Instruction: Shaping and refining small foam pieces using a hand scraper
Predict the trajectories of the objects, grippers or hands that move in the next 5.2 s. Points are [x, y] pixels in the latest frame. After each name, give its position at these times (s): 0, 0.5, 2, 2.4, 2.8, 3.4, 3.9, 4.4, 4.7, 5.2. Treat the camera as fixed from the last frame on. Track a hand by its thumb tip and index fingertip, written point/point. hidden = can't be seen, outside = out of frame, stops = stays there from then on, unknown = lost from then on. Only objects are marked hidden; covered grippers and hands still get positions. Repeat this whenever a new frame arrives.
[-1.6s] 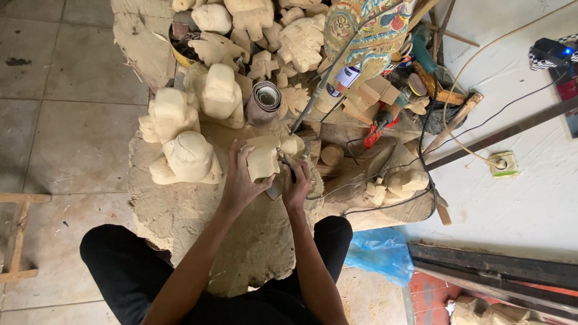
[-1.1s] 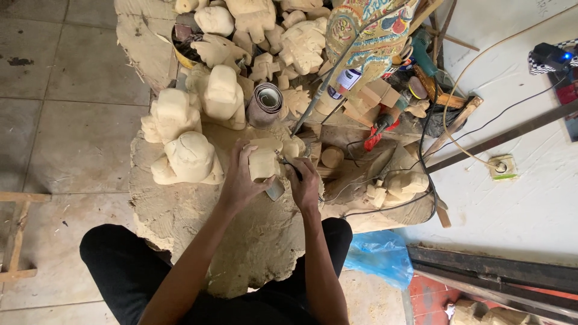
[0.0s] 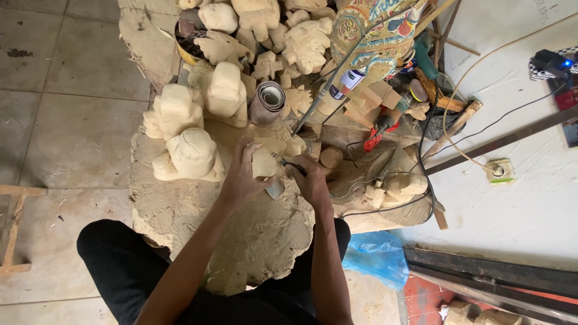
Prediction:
pale carved figurine: [269, 155] [269, 157] [273, 151] [274, 149] [278, 147] [272, 143] [277, 142] [270, 139] [272, 140] [266, 137]
black corded rotary carving tool: [299, 169] [302, 170] [303, 170] [299, 166] [299, 170] [301, 172] [299, 169] [289, 165] [289, 167] [282, 171]
left hand: [274, 178]/[260, 143] [275, 178]/[260, 143] [277, 169]/[265, 134] [279, 170]/[268, 132] [285, 173]/[275, 135] [274, 160]/[260, 128] [273, 158]/[269, 128] [267, 157]/[259, 127] [266, 158]/[261, 129] [262, 155]/[252, 127]
right hand: [287, 162]/[286, 160] [288, 166]/[289, 163] [289, 169]/[290, 162] [289, 164]/[291, 160] [289, 165]/[290, 161] [292, 164]/[293, 158] [290, 162]/[292, 159] [286, 159]/[287, 155] [284, 161]/[286, 159] [275, 162]/[277, 160]

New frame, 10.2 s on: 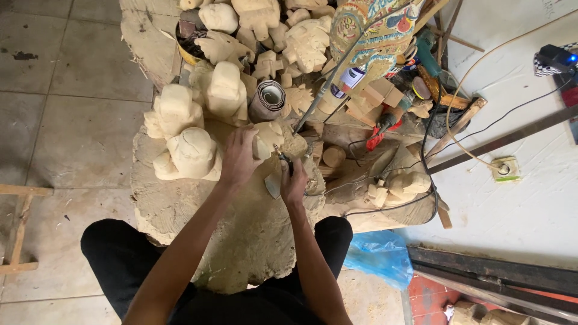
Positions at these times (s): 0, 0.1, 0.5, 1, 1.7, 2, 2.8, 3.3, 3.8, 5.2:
black corded rotary carving tool: [290, 166] [291, 165] [292, 164] [295, 162] [292, 163] [292, 164] [290, 166] [297, 160] [307, 158] [297, 151]
right hand: [283, 159]/[286, 155] [284, 158]/[287, 153] [285, 157]/[288, 156] [291, 154]/[292, 150] [286, 154]/[289, 150] [286, 155]/[289, 151] [284, 159]/[286, 155] [292, 156]/[296, 146] [303, 167]/[310, 154] [303, 173]/[302, 144]

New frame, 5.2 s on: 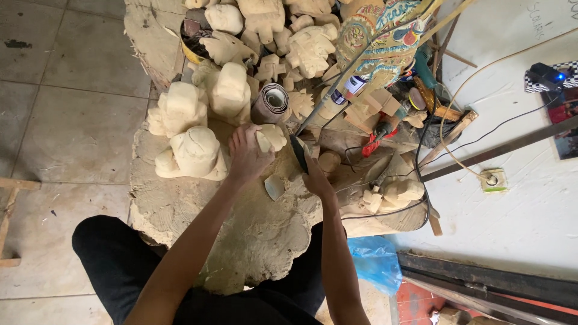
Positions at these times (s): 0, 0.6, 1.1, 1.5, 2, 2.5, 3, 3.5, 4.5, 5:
pale carved figurine: [270, 138] [271, 139] [272, 144] [273, 143] [274, 143] [278, 160] [276, 165] [271, 166] [264, 167] [265, 169]
small grey sandpaper piece: [274, 187] [274, 187] [274, 187] [274, 187] [274, 187] [296, 174] [297, 177] [293, 171] [275, 163] [289, 167]
left hand: [272, 154]/[257, 129] [274, 154]/[258, 129] [277, 160]/[263, 135] [275, 159]/[261, 134] [278, 160]/[264, 133] [281, 183]/[274, 151] [292, 147]/[278, 132] [288, 149]/[271, 139] [278, 138]/[266, 139] [269, 138]/[261, 140]
right hand: [302, 175]/[303, 146] [296, 165]/[303, 147] [304, 161]/[309, 144] [306, 159]/[312, 144] [282, 181]/[280, 174] [300, 171]/[294, 172] [298, 176]/[291, 174] [296, 179]/[293, 174] [274, 181]/[267, 171] [289, 184]/[285, 170]

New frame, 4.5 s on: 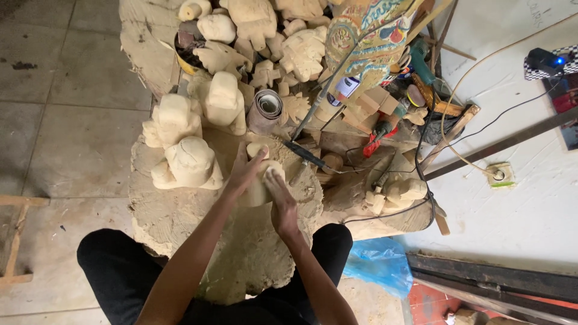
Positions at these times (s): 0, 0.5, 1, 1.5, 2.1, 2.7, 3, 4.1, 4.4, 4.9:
small grey sandpaper piece: [270, 172] [284, 175] [288, 169] hidden hidden hidden hidden hidden hidden hidden
left hand: [272, 147]/[260, 147] [263, 147]/[256, 149] [246, 139]/[246, 145] [256, 145]/[248, 134] [265, 151]/[257, 141] [266, 153]/[257, 143] [269, 154]/[260, 143] [262, 156]/[247, 149] [275, 170]/[254, 148] [277, 183]/[270, 164]
right hand: [270, 189]/[262, 180] [285, 191]/[280, 178] [289, 186]/[280, 175] [289, 181]/[279, 169] [278, 170]/[274, 161] [277, 170]/[272, 159] [276, 174]/[271, 164] [286, 172]/[282, 162] [284, 175]/[280, 165] [270, 171]/[262, 168]

